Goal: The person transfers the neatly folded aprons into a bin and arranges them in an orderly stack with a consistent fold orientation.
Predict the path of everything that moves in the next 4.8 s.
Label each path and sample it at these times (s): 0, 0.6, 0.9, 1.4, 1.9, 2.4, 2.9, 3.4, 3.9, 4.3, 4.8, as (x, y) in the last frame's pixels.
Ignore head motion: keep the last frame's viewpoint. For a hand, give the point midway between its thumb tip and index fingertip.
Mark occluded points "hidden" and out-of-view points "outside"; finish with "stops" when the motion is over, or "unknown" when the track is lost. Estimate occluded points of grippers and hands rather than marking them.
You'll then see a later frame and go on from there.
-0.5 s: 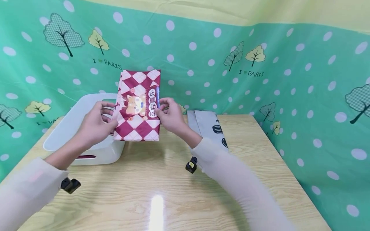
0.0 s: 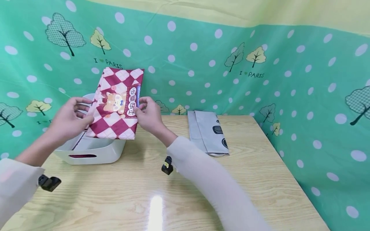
red and white checkered folded apron: (116, 104) (97, 105) (94, 110) (94, 130) stops
left hand: (88, 109) (70, 112) (65, 115) (65, 112) (84, 115) (108, 115) (134, 116) (160, 119) (180, 127) (185, 130) (189, 133)
right hand: (132, 104) (114, 105) (112, 107) (121, 107) (125, 106) (141, 104) (173, 103) (203, 106) (219, 115) (221, 128) (221, 131)

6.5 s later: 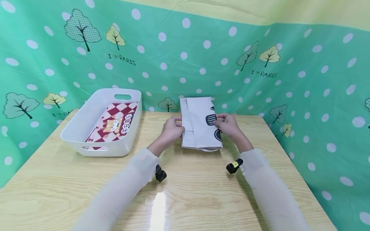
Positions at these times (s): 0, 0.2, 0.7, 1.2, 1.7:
gray folded apron with utensil print: (200, 123) (195, 122) (182, 118) (165, 109) (146, 104)
left hand: (180, 124) (175, 123) (159, 119) (139, 110) (120, 105)
right hand: (214, 119) (209, 118) (197, 114) (181, 106) (162, 100)

